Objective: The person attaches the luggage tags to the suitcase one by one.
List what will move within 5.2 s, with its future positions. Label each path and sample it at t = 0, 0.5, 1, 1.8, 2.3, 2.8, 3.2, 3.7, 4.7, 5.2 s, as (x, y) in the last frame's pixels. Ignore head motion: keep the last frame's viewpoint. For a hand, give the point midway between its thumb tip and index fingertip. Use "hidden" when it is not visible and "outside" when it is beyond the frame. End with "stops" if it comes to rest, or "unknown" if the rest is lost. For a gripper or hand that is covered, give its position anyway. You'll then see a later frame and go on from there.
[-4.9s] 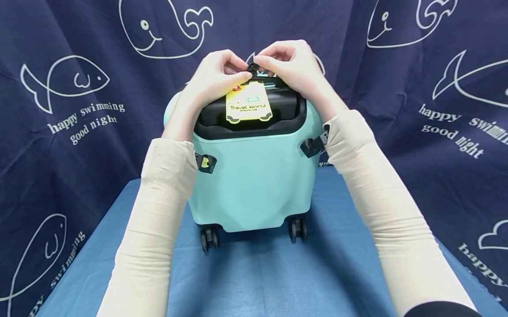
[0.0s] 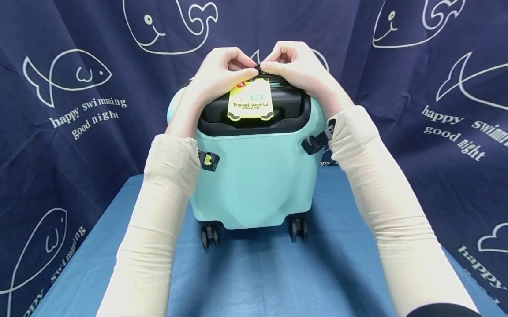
left hand: (260, 68) (258, 68) (259, 67) (258, 66) (259, 67) (259, 66) (261, 68) (260, 66) (256, 66) (251, 60)
right hand: (267, 66) (262, 62) (266, 64) (266, 61) (265, 60) (266, 61) (268, 60) (265, 55) (263, 60) (261, 58)

